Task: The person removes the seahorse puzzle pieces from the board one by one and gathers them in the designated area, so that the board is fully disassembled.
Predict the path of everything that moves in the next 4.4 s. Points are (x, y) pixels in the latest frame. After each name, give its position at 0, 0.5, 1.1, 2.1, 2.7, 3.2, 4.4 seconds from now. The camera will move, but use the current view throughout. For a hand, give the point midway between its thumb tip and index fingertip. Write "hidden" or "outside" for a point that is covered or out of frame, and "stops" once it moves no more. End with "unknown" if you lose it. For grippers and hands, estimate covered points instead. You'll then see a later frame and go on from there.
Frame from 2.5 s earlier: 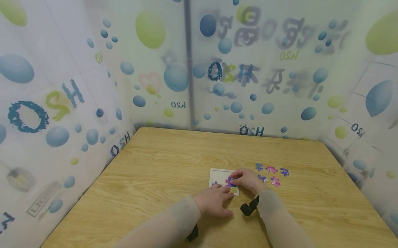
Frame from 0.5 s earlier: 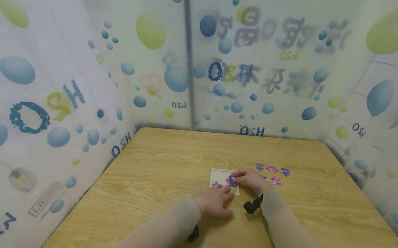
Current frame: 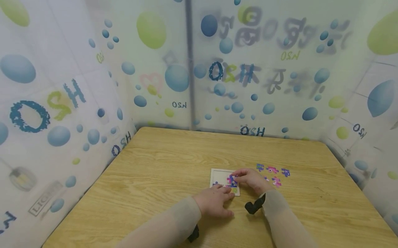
blue and magenta puzzle piece: (233, 180) (235, 177) (250, 175) (278, 177) (288, 182) (290, 184) (291, 184)
right hand: (230, 177) (232, 174) (246, 172) (275, 177) (285, 180) (287, 182) (245, 174)

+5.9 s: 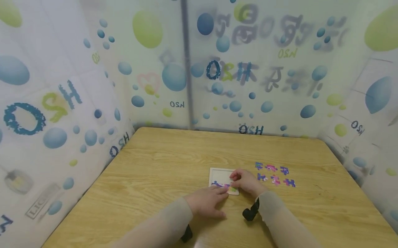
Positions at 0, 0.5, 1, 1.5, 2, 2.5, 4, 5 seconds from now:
left hand: (224, 205) (216, 206) (217, 206) (216, 206) (215, 206) (212, 206) unknown
right hand: (228, 181) (228, 182) (227, 181) (212, 181) stops

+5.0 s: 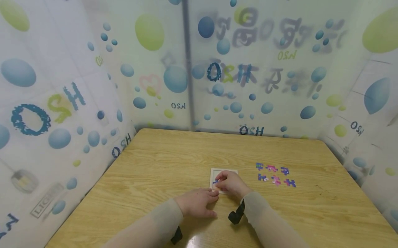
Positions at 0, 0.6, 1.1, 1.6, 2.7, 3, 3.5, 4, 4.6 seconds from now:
peach and blue puzzle piece: (216, 185) (216, 185) (216, 185) (218, 184) (251, 184) (258, 187) (263, 189) stops
right hand: (213, 183) (213, 183) (214, 182) (215, 180) (248, 181) (255, 184) (260, 188) (260, 187) (237, 177)

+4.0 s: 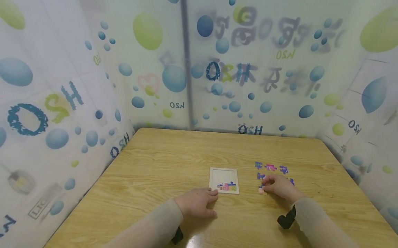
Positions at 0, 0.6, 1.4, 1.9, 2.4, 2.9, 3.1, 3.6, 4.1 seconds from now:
right hand: (259, 186) (236, 176) (217, 185) stops

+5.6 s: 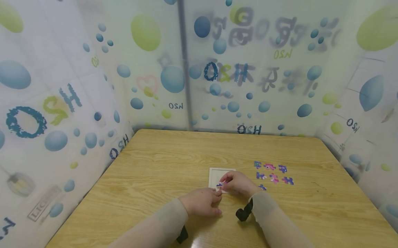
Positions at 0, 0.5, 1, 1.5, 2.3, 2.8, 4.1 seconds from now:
pink puzzle piece with blue edge: (222, 185) (223, 184) (223, 181) (235, 179) (263, 180) (273, 187) (275, 190)
right hand: (218, 185) (218, 185) (219, 180) (231, 177) (258, 181) (271, 187) (258, 182)

